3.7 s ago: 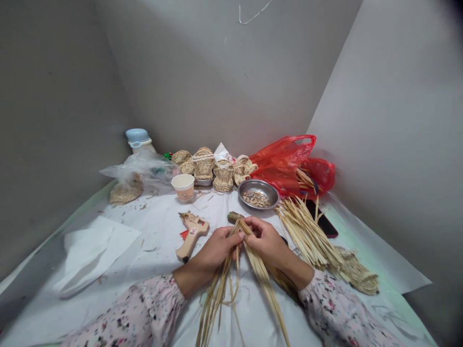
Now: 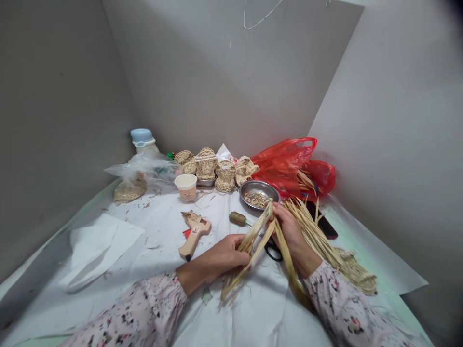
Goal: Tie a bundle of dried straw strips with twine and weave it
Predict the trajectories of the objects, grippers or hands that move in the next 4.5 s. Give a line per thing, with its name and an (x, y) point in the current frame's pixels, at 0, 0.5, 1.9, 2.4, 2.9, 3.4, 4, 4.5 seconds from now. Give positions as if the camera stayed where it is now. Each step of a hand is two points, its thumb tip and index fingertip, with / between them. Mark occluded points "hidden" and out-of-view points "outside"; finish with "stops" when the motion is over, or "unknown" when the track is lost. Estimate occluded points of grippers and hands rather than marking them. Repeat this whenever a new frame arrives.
bundle of dried straw strips: (264, 218) (266, 217) (275, 231) (240, 230) stops
left hand: (250, 265)/(254, 255) (249, 256)/(251, 248) (237, 219)/(246, 237) (250, 237)/(248, 229) (246, 232)/(245, 235) (248, 233)/(246, 237) (248, 235)/(242, 243) (248, 234)/(243, 246)
right hand: (270, 208)/(269, 209) (271, 205)/(271, 209) (272, 208)/(270, 210) (246, 225)/(243, 223) (250, 234)/(242, 228) (251, 239)/(239, 227) (246, 238)/(240, 225) (246, 239)/(240, 224)

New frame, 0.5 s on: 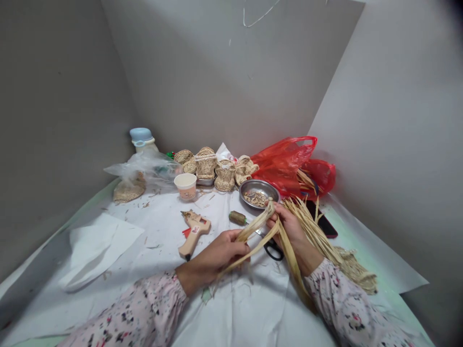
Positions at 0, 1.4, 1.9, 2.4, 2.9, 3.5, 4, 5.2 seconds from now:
bundle of dried straw strips: (265, 216) (275, 230) (240, 229) (239, 227) (240, 227) (241, 228) stops
left hand: (249, 255)/(251, 247) (236, 218)/(246, 236) (250, 236)/(247, 228) (246, 231)/(244, 235) (247, 232)/(246, 236) (247, 234)/(242, 242) (248, 233)/(243, 245) (252, 241)/(252, 245)
right hand: (270, 205)/(270, 208) (271, 207)/(270, 209) (245, 225)/(242, 222) (250, 233)/(241, 227) (251, 238)/(239, 227) (245, 237)/(240, 224) (245, 239)/(240, 223) (246, 224)/(244, 225)

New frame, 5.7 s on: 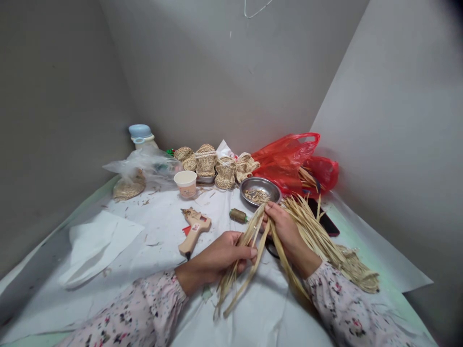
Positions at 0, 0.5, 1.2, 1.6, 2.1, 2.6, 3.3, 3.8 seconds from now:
bundle of dried straw strips: (257, 219) (267, 215) (270, 226) (244, 228) (244, 228) (245, 226) (246, 229) (248, 230)
left hand: (259, 254)/(254, 255) (260, 268)/(258, 270) (246, 241)/(250, 231) (252, 234)/(249, 228) (252, 233)/(247, 237) stops
right hand: (264, 207)/(263, 211) (277, 198)/(280, 208) (267, 207)/(268, 212) (245, 225)/(243, 221) (248, 226)/(242, 219) (246, 232)/(240, 220) (246, 238)/(240, 227) (249, 237)/(240, 227)

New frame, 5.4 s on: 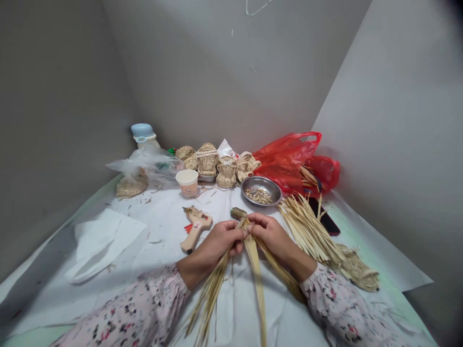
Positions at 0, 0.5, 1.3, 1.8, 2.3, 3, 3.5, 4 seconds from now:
bundle of dried straw strips: (246, 227) (245, 228) (249, 224) (267, 214) (275, 218) (246, 228) stops
left hand: (246, 236)/(244, 236) (249, 234)/(248, 240) (253, 244)/(251, 249) (256, 268)/(251, 270) (237, 263)/(259, 233) (250, 239)/(251, 233) (249, 229)/(245, 235) (249, 232)/(249, 236)
right hand: (246, 230)/(242, 226) (247, 230)/(240, 223) (255, 212)/(252, 211) (279, 198)/(277, 198) (283, 198)/(277, 198) (251, 235)/(242, 218) (248, 237)/(239, 217) (248, 239)/(238, 220)

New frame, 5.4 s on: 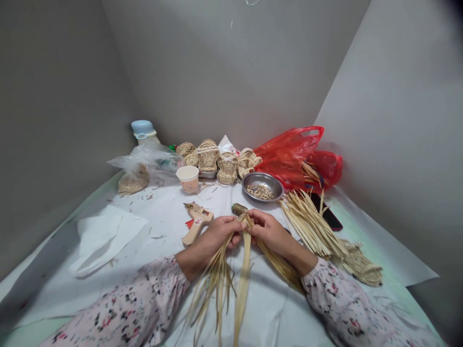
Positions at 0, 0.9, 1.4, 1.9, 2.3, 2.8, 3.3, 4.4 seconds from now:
bundle of dried straw strips: (246, 225) (253, 216) (268, 209) (283, 218) (245, 226) (246, 223) stops
left hand: (247, 225)/(244, 229) (257, 244)/(255, 255) (259, 266)/(255, 270) (249, 247)/(256, 242) (252, 229)/(252, 227) (252, 227)/(247, 233) (249, 227)/(247, 231) (249, 227)/(247, 232)
right hand: (244, 229)/(241, 224) (260, 204)/(261, 209) (280, 193)/(285, 201) (277, 197)/(279, 204) (248, 221)/(244, 219) (249, 224)/(243, 216) (246, 233)/(238, 217) (248, 233)/(241, 221)

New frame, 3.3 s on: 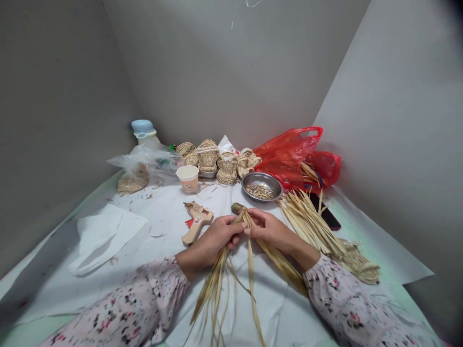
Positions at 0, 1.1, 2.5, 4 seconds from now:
left hand: (249, 226)/(246, 230) (248, 226)/(247, 231) (249, 226)/(246, 239) (254, 236)/(250, 234)
right hand: (246, 232)/(238, 216) (248, 232)/(240, 220) (246, 231)/(241, 224) (248, 217)/(246, 217)

